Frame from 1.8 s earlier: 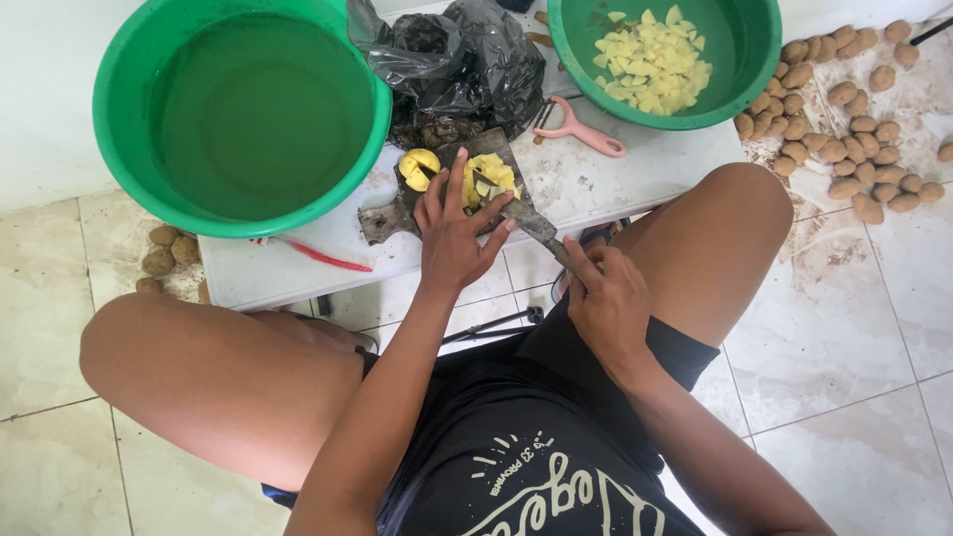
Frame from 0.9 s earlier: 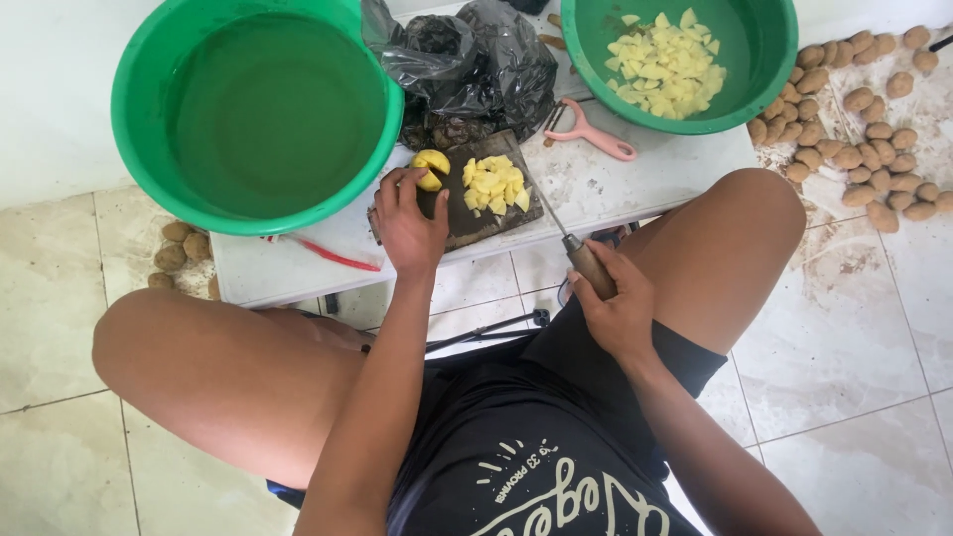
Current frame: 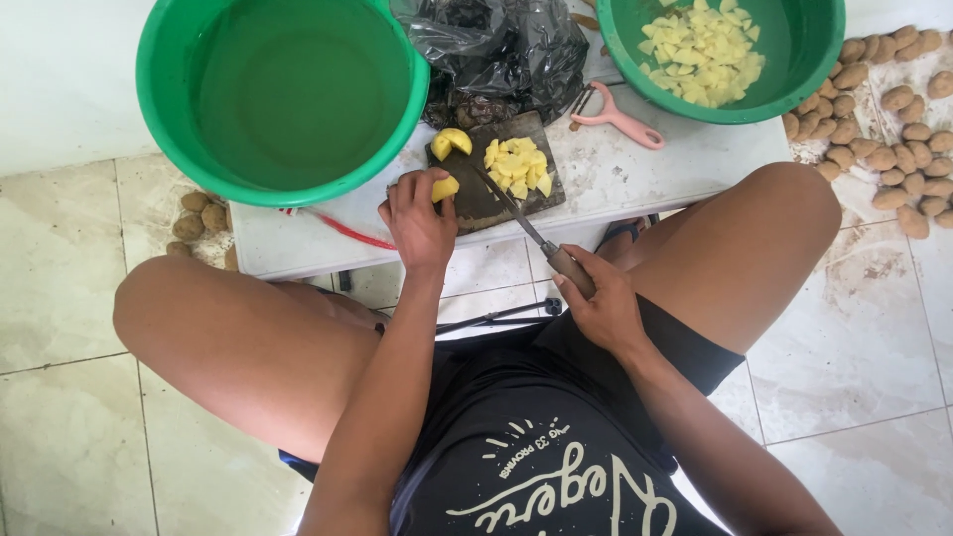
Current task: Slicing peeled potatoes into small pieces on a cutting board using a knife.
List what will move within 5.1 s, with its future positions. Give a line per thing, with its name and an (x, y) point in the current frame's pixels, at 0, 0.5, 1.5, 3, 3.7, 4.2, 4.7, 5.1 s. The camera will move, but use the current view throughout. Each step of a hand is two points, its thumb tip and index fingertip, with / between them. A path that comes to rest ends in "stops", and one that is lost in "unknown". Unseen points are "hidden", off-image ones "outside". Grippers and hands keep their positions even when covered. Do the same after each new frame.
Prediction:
kitchen knife with gray handle: (533, 232) (536, 231) (510, 240) (497, 239) (515, 261) (508, 252) (499, 245) (500, 238)
peeled potato wedge: (444, 188) (449, 193) (466, 193) (460, 184) (465, 187) (461, 187) (467, 184) (468, 181)
left hand: (452, 198)/(445, 176) (457, 201)/(454, 185) (471, 197)/(468, 191) stops
right hand: (554, 279)/(560, 246) (557, 277)/(563, 245) (525, 285)/(534, 256) (508, 288)/(518, 256) (527, 309)/(538, 279) (521, 302)/(529, 271) (509, 293)/(520, 263) (511, 284)/(522, 256)

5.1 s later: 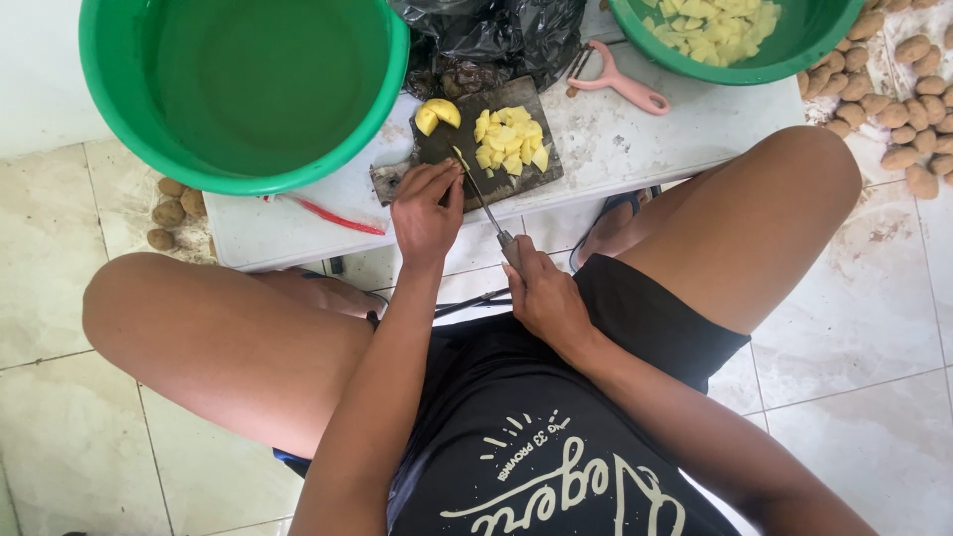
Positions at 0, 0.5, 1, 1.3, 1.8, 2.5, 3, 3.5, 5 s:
kitchen knife with gray handle: (493, 222) (517, 250) (507, 242) (505, 241) (504, 240) (503, 242) (491, 227) (506, 244) (495, 231)
right hand: (506, 270)/(517, 239) (530, 297)/(542, 268) (522, 290)/(532, 258) (518, 290)/(529, 259) (516, 289)/(526, 257) (515, 291)/(524, 257) (506, 277)/(516, 245) (522, 295)/(532, 262) (507, 281)/(520, 250)

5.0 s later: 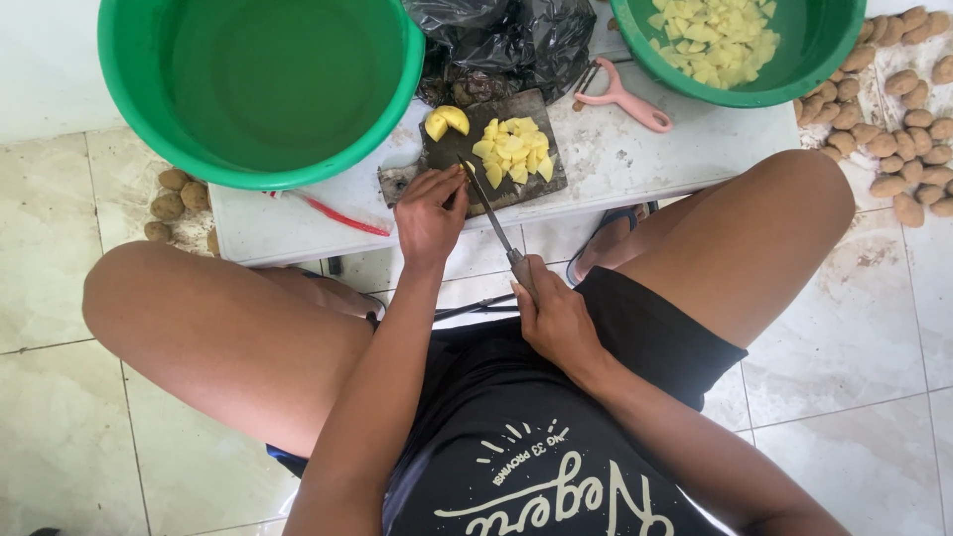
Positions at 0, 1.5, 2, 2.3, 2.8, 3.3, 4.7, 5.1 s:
kitchen knife with gray handle: (500, 234) (505, 248) (499, 232) (513, 250) (508, 248) (497, 235) (506, 247) (504, 247)

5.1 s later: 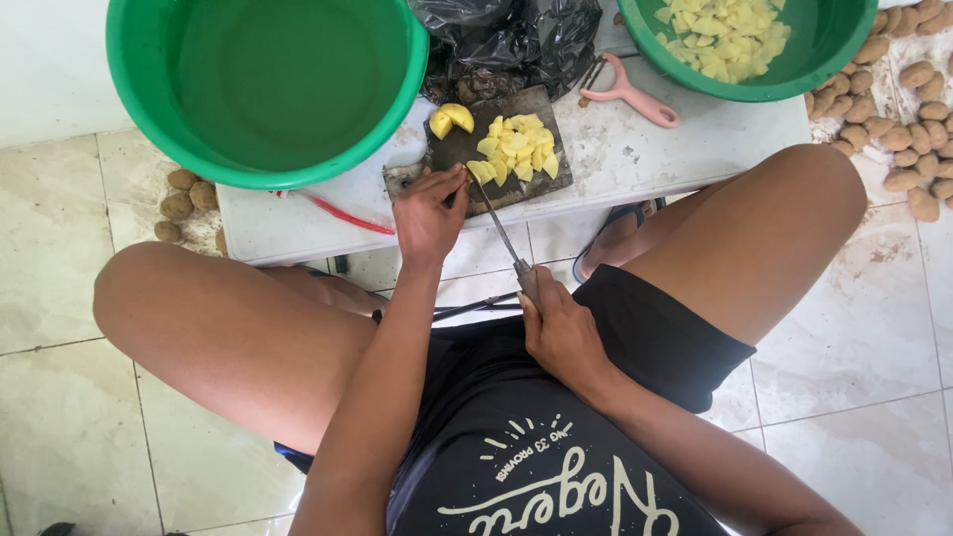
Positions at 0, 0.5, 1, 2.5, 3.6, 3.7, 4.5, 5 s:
kitchen knife with gray handle: (508, 244) (503, 238) (525, 252) (515, 252) (510, 250) (510, 248) (499, 232) (520, 257)
right hand: (519, 298)/(532, 270) (514, 288)/(528, 260) (541, 306)/(556, 279) (530, 302)/(542, 272) (527, 305)/(535, 271) (525, 304)/(534, 271) (512, 280)/(525, 249) (539, 311)/(551, 281)

